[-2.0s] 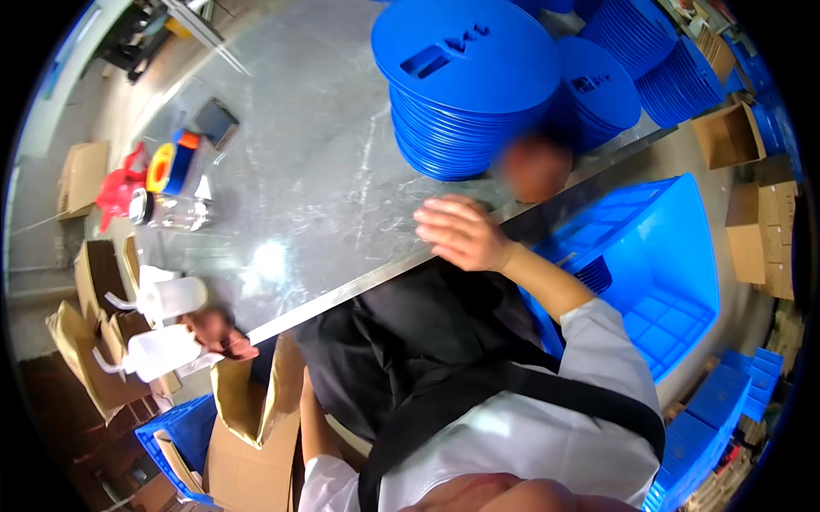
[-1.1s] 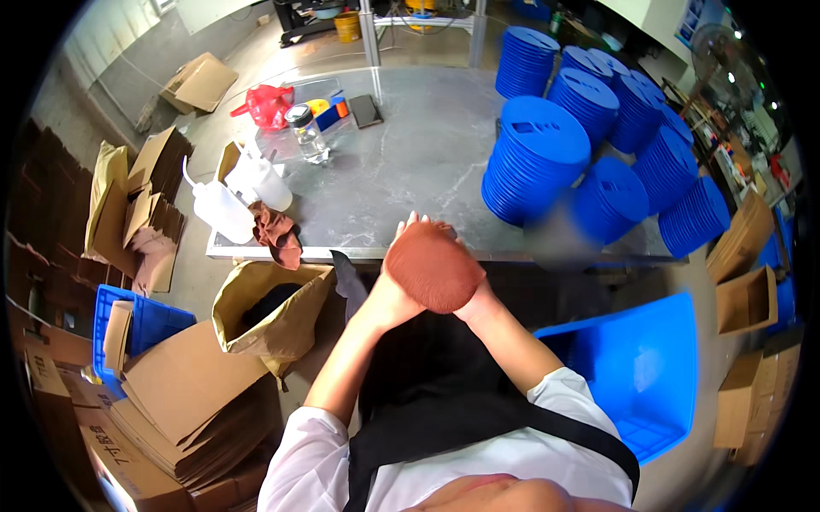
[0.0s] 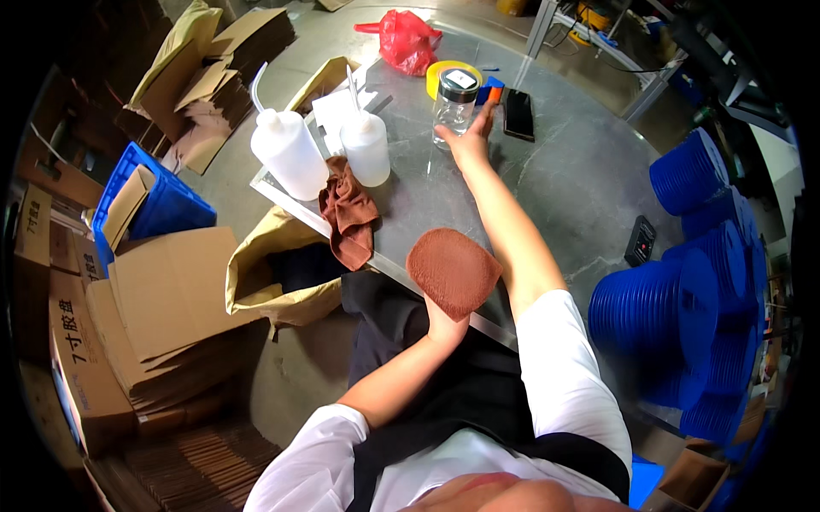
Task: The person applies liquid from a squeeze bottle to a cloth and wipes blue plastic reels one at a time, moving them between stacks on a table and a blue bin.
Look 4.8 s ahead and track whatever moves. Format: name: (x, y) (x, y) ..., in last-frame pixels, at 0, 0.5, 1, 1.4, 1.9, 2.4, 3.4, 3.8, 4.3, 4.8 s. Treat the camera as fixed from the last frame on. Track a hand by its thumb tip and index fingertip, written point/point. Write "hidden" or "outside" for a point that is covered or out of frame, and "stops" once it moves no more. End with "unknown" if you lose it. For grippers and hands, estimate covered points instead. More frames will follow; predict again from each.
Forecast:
brown cloth wiping pad: (452, 271) (391, 258) (434, 258) (416, 306) (391, 310) (421, 305) (363, 313) (597, 422) (712, 311) (713, 362)
small white squeeze bottle: (365, 147) (377, 151) (480, 391) (479, 428) (444, 458) (479, 451) (425, 194) stops
bunch of blue plastic reels: (688, 311) (688, 311) (688, 311) (688, 311) (688, 311) (688, 311) (688, 311) (688, 311) (668, 280) (697, 332)
left hand: (469, 282)/(446, 261) (410, 266)/(370, 249) (427, 263)/(425, 240) (399, 299)/(402, 271) (364, 297)/(382, 274) (392, 294)/(403, 268) (378, 324)/(365, 289) (570, 421)/(608, 393) (637, 222)/(619, 218) (661, 314)/(671, 281)
right hand: (432, 128)/(481, 102) (364, 165)/(407, 116) (464, 402)/(495, 337) (459, 427)/(498, 366) (434, 457)/(456, 404) (460, 455)/(493, 400) (450, 292)/(463, 264) (618, 419)/(618, 388) (718, 327)/(713, 305) (720, 377)/(724, 341)

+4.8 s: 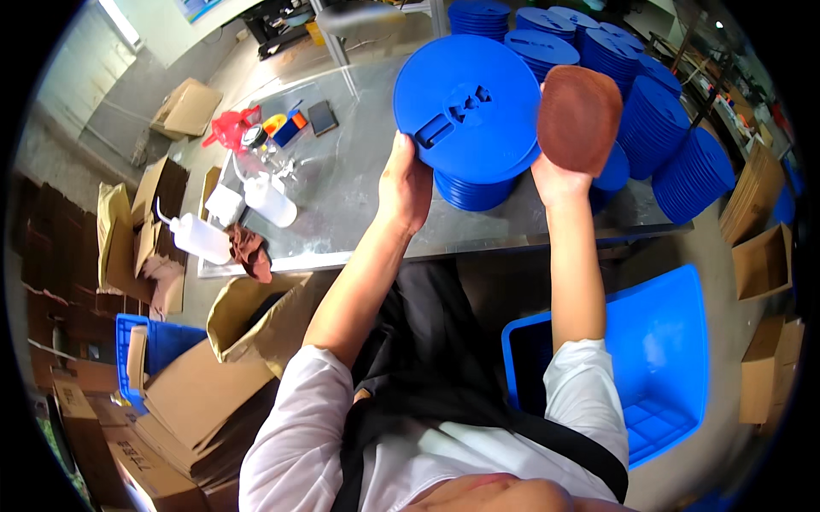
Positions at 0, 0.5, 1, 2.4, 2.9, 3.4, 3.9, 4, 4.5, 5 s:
brown cloth wiping pad: (578, 120) (439, 272) (387, 299) (330, 361) (312, 366) (372, 245) (286, 397) (259, 344) (358, 283) (312, 312)
bunch of blue plastic reels: (468, 110) (346, 294) (325, 316) (317, 316) (323, 310) (322, 307) (314, 321) (311, 336) (318, 348) (324, 351)
left hand: (403, 133)/(421, 110) (321, 334)/(325, 308) (321, 354)/(313, 337) (318, 362)/(300, 345) (305, 365)/(308, 342) (320, 339)/(304, 322) (325, 342)/(311, 319) (322, 338)/(307, 316) (322, 342)/(305, 326) (327, 349)/(312, 324)
right hand: (594, 121)/(568, 97) (451, 264)/(425, 249) (387, 291)/(370, 273) (341, 347)/(321, 336) (328, 356)/(303, 347) (359, 250)/(357, 246) (297, 379)/(275, 370) (281, 349)/(259, 337) (358, 295)/(357, 276) (330, 311)/(312, 291)

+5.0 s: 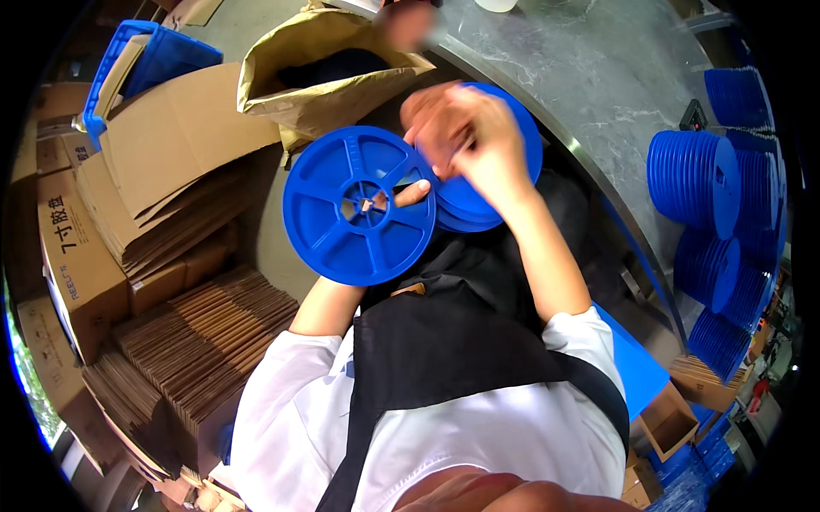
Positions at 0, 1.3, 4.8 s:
brown cloth wiping pad: (438, 125) (439, 181) (549, 142)
bunch of blue plastic reels: (420, 183) (404, 175) (393, 184)
right hand: (459, 141)/(465, 105) (429, 185)/(439, 152) (539, 138)/(540, 128)

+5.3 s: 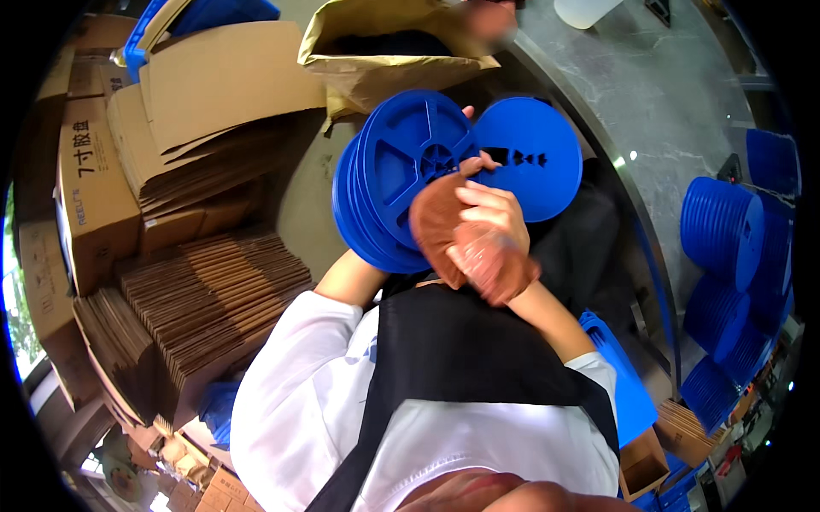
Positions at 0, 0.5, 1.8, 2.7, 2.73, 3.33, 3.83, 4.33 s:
brown cloth wiping pad: (466, 238) (554, 194) (601, 170) (588, 251) (583, 252) (616, 281) (686, 326) (745, 241)
bunch of blue plastic reels: (435, 176) (430, 181) (443, 174) (593, 73) (605, 65) (592, 24) (648, 59) (648, 59)
single blue plastic reel: hidden hidden hidden hidden hidden (596, 24) (674, 35) (705, 123)
bunch of blue plastic reels: (741, 238) (741, 238) (741, 238) (741, 238) (741, 238) (741, 238) (741, 238) (729, 214)
right hand: (448, 227)/(463, 205) (538, 192)/(560, 173) (581, 165)/(558, 130) (578, 256)/(575, 227) (574, 259)/(573, 230) (608, 286)/(614, 256) (685, 321)/(694, 294) (750, 258)/(749, 237)

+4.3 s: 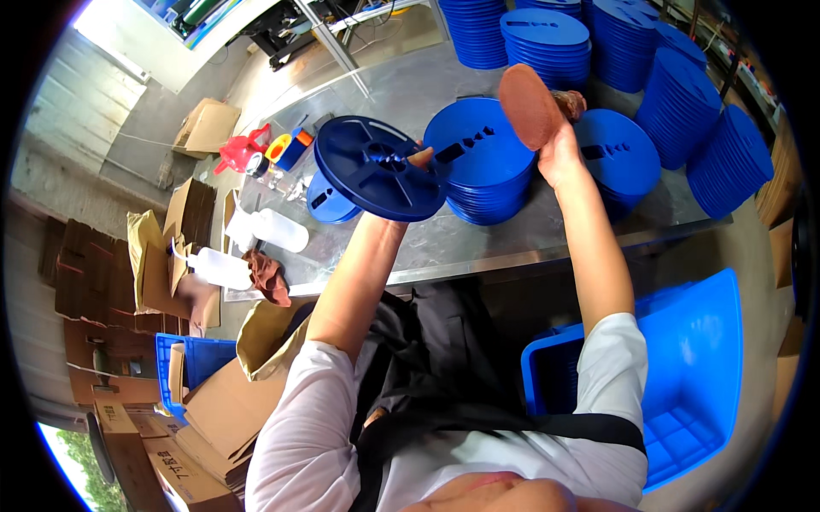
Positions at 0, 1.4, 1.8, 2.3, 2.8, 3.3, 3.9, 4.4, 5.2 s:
brown cloth wiping pad: (536, 106) (412, 299) (410, 294) (393, 287) (364, 329) (316, 337) (382, 259) (353, 395) (347, 348)
single blue plastic reel: (379, 166) (329, 418) (329, 414) (329, 415) (341, 421) (341, 417) (334, 420) (347, 423) (344, 433)
bunch of blue plastic reels: (479, 146) (364, 344) (361, 341) (353, 337) (353, 338) (358, 330) (350, 336) (338, 329) (344, 350)
left hand: (427, 152)/(428, 147) (339, 375)/(338, 348) (336, 370)/(326, 343) (339, 369)/(324, 339) (346, 369)/(331, 339) (347, 375)/(334, 344) (343, 376)/(331, 347) (332, 363)/(320, 338) (335, 377)/(325, 353)
right hand: (551, 101)/(536, 96) (420, 295)/(406, 293) (416, 292)/(406, 284) (395, 283)/(388, 280) (369, 333)/(358, 316) (338, 336)/(318, 324) (372, 263)/(376, 255) (350, 397)/(340, 381) (362, 343)/(345, 329)

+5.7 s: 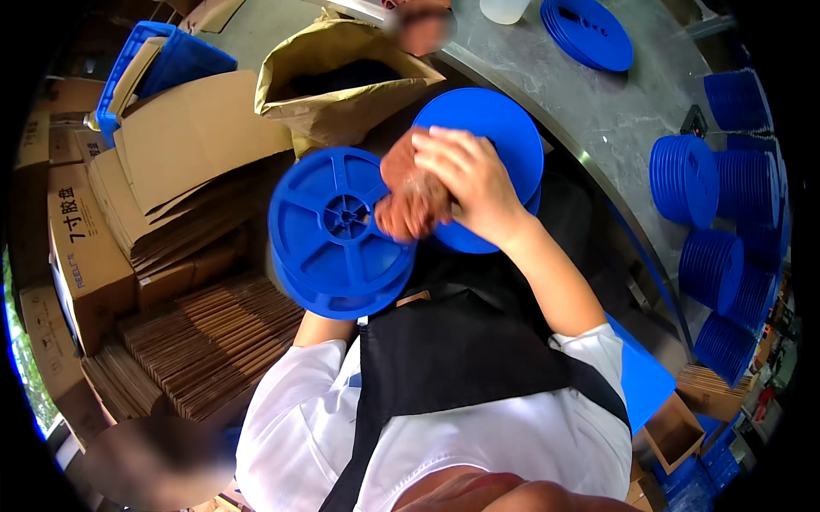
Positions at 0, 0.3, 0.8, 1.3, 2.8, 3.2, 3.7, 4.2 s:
brown cloth wiping pad: (413, 187) (516, 166) (543, 168) (437, 157) (578, 155) (380, 259) (538, 157) (513, 116)
bunch of blue plastic reels: (471, 169) (445, 186) (453, 194) (431, 186) (418, 183) (420, 187) (400, 193) (402, 201)
left hand: (427, 191)/(417, 137) (427, 193)/(429, 137) (445, 173)/(429, 130) (442, 169)/(419, 121) (429, 175)/(420, 132) (430, 177)/(418, 134) (412, 181)/(402, 140) (416, 181)/(410, 140)
right hand: (440, 184)/(432, 157) (516, 165)/(523, 144) (485, 172)/(497, 144) (442, 176)/(443, 139) (569, 148)/(561, 128) (378, 242)/(376, 218) (520, 160)/(539, 140) (503, 134)/(515, 108)

